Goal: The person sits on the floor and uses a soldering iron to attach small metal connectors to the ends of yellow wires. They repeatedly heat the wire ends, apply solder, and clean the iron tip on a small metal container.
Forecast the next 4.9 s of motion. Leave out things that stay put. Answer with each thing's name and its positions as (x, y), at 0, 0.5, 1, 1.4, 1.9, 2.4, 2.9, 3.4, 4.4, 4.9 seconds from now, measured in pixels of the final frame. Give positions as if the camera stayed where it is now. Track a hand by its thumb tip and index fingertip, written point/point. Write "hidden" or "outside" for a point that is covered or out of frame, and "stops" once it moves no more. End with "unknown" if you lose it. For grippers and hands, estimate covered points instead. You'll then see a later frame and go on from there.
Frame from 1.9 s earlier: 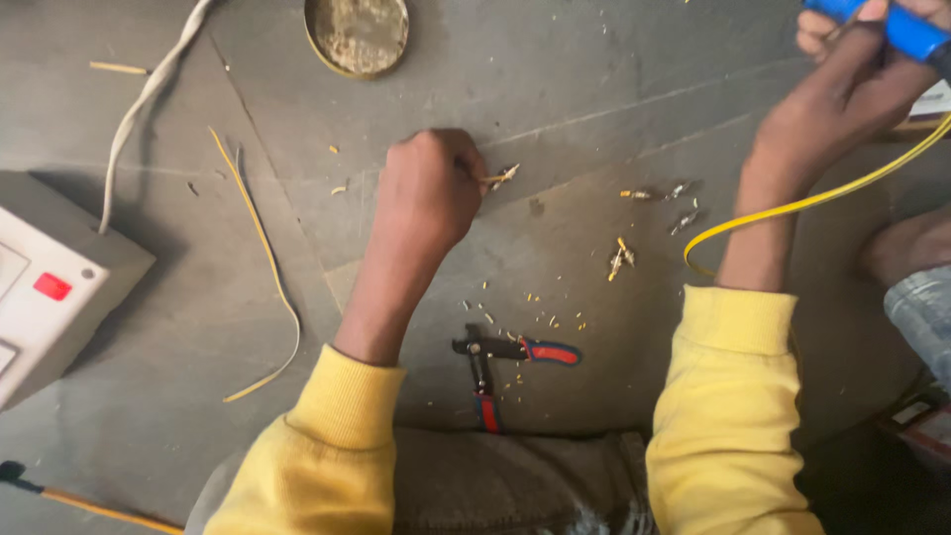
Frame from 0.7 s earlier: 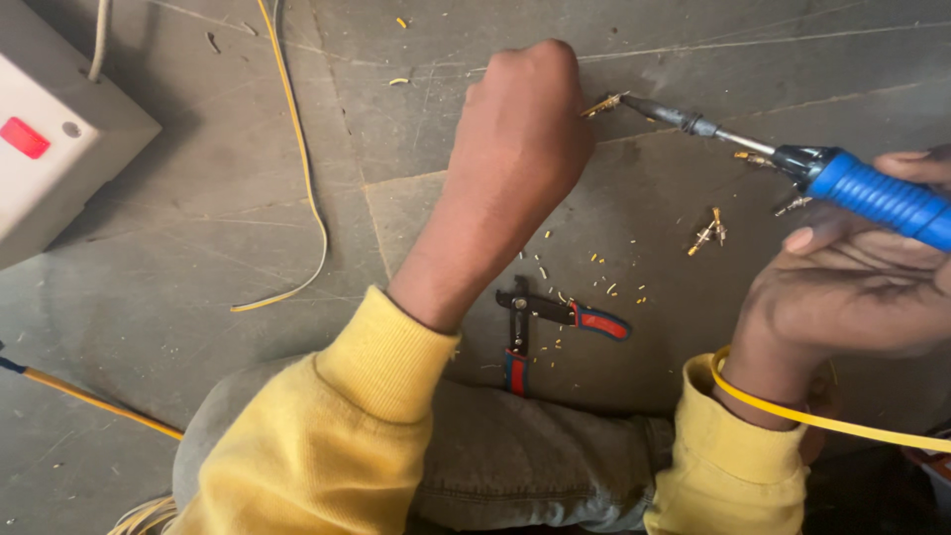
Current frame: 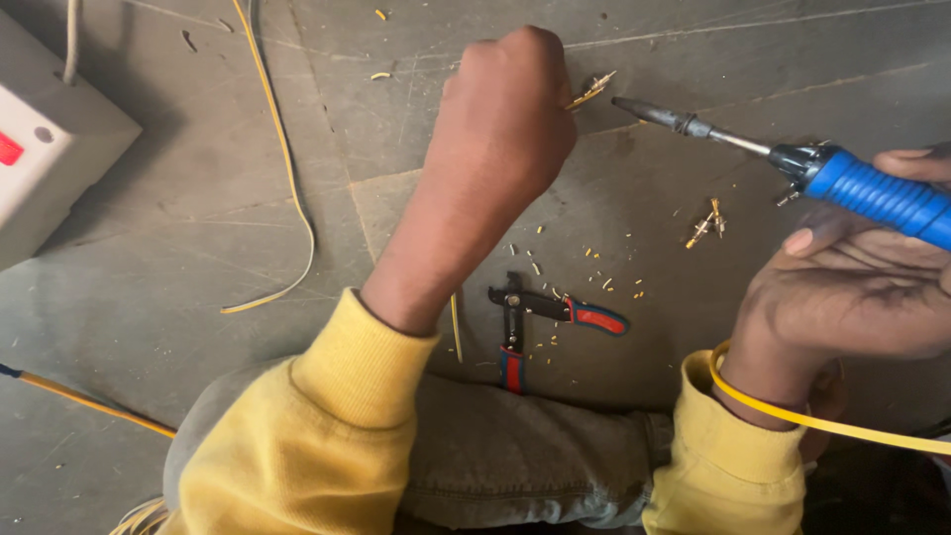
blue soldering iron: (862, 189) (828, 185) (805, 194) (759, 263) (746, 282) (753, 272) (735, 282) (741, 284) outside outside
left hand: (537, 92)/(544, 86) (543, 94)/(539, 87) (556, 104)/(536, 91) (546, 103)/(534, 88) (549, 97)/(533, 88) (548, 95)/(533, 83) stops
right hand: outside/(893, 171) outside/(854, 181) (925, 237)/(855, 181) (786, 280)/(828, 245) (771, 290)/(826, 258) (753, 303)/(811, 266) (722, 314)/(799, 285) (730, 321)/(803, 289) unknown

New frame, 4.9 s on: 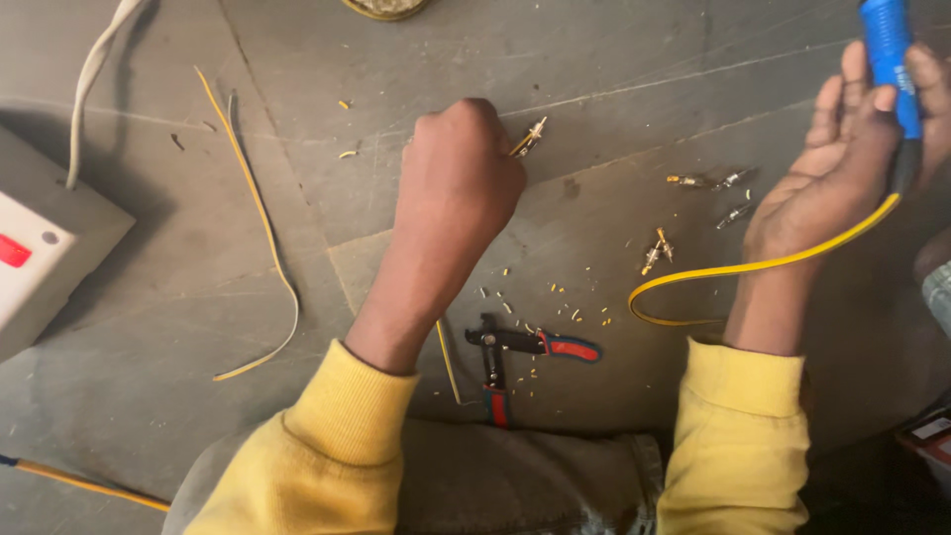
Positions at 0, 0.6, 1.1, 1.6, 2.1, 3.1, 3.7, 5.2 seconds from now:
blue soldering iron: (887, 45) (888, 45) (900, 47) (669, 90) (617, 79) (701, 273) (693, 283) (867, 56)
right hand: (890, 107)/(920, 66) (895, 103)/(925, 63) (922, 115)/(914, 66) (628, 140)/(630, 110) (548, 141)/(544, 122) (774, 319)/(736, 280) (735, 305)/(705, 267) (865, 96)/(893, 68)

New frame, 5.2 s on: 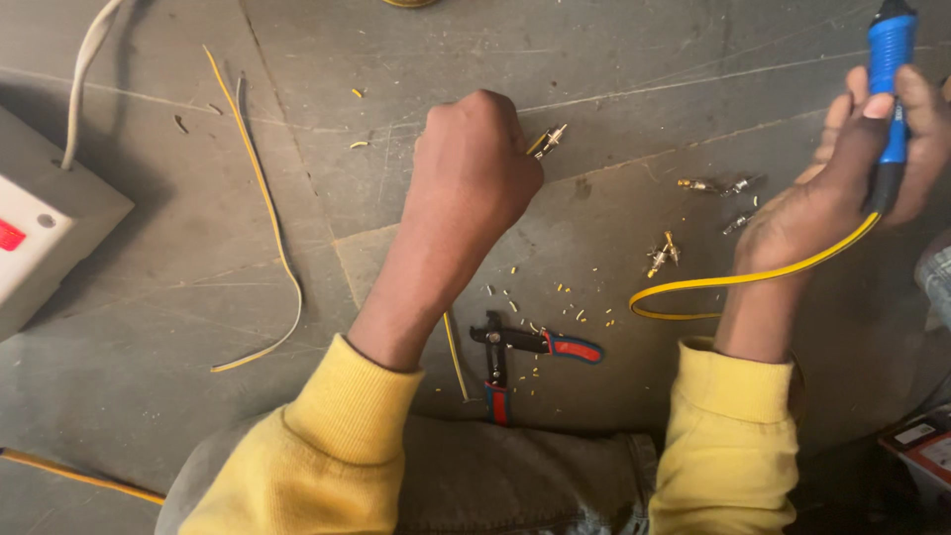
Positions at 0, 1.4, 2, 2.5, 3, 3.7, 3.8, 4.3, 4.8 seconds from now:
blue soldering iron: (889, 67) (831, 66) (647, 74) (638, 75) (635, 69) (630, 75) (631, 78) (633, 87) (621, 85)
yellow wire with metal connector: (544, 143) (540, 146) (541, 142) (537, 145) (531, 140) (531, 148) (530, 149) (534, 130) (536, 120)
left hand: (504, 151)/(504, 147) (504, 152)/(505, 148) (530, 141)/(503, 148) (536, 147)/(505, 147) (517, 136)/(503, 131) (525, 149)/(514, 133) (521, 144)/(516, 130) (505, 142)/(514, 136) (543, 146)/(507, 135)
right hand: (885, 107)/(913, 80) (761, 140)/(783, 94) (574, 130)/(589, 115) (566, 129)/(588, 121) (565, 129)/(579, 122) (566, 137)/(582, 117) (565, 139)/(579, 115) (572, 137)/(575, 123) (567, 153)/(557, 118)

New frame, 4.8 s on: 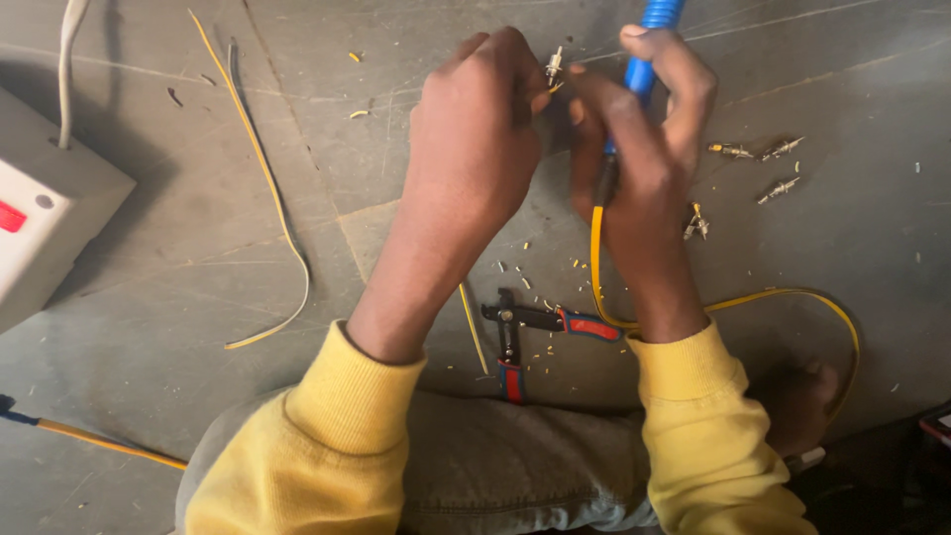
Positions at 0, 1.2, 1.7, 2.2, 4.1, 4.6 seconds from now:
blue soldering iron: (652, 33) (523, 130) stops
yellow wire with metal connector: (553, 77) outside outside outside outside (488, 41)
round metal flux tin: hidden outside outside (548, 24) (587, 39) (639, 24)
left hand: (560, 108)/(520, 96) (332, 18)/outside (379, 6)/(382, 1) outside/(395, 14) outside outside
right hand: (587, 115)/(576, 75) outside (430, 85)/outside (482, 113)/(615, 21) (501, 125)/(665, 37) (531, 110)/(755, 6)

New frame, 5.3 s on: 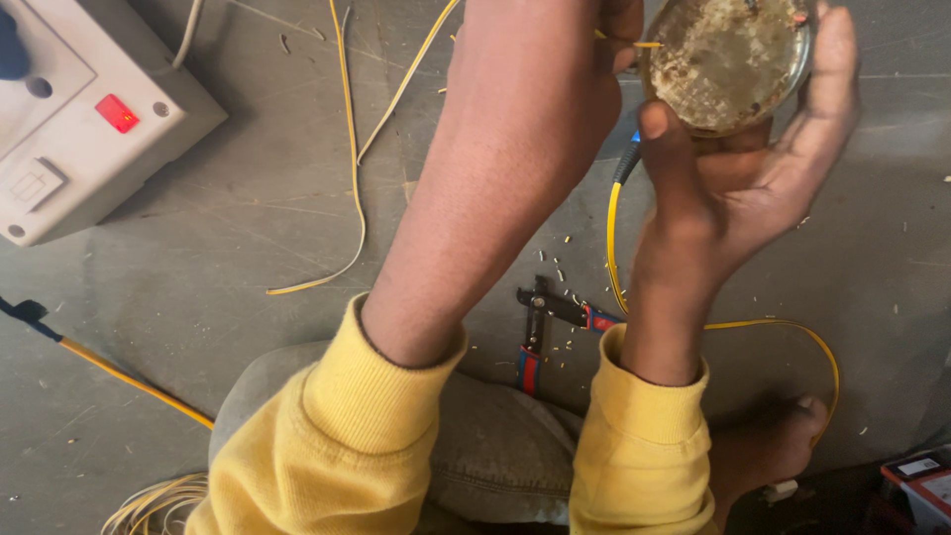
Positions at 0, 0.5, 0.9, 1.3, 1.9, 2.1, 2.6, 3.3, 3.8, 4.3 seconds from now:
yellow wire with metal connector: (636, 46) (635, 48) (642, 61) (638, 51) (631, 67) (626, 67) (640, 69) (632, 49) (625, 34) (626, 36)
round metal flux tin: (728, 56) (751, 57) (746, 47) (756, 44) (747, 46) (750, 43) (752, 45) (737, 47) (724, 51) (720, 52)
left hand: (605, 43)/(602, 40) (593, 32)/(596, 33) (609, 34)/(610, 30) (589, 42)/(604, 27) (571, 56)/(595, 36) (575, 46)/(596, 21) (585, 65)/(600, 55) (583, 37)/(591, 27) (581, 42)/(585, 16) (577, 41)/(584, 16)
right hand: (663, 109)/(869, 44) (662, 112)/(866, 48) (657, 110)/(856, 49) (667, 105)/(858, 45) (648, 124)/(838, 61) (648, 122)/(840, 59) (645, 122)/(837, 57) (636, 124)/(827, 54) (634, 122)/(821, 53) (631, 122)/(813, 51)

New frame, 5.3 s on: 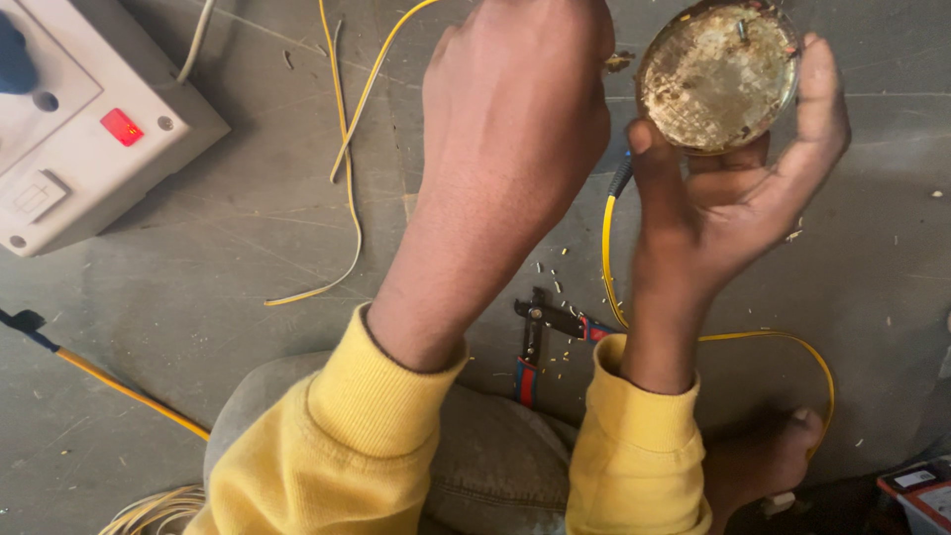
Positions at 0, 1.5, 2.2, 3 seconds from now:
yellow wire with metal connector: (617, 59) (650, 83) (637, 75) (639, 72)
round metal flux tin: (719, 76) (580, 195) stops
left hand: (570, 62)/(584, 47) (620, 54)/(627, 49) (603, 48)/(616, 44) (599, 57)/(621, 33)
right hand: (629, 134)/(804, 79) (682, 102)/(685, 78) (673, 104)/(682, 87) (770, 97)/(782, 76)

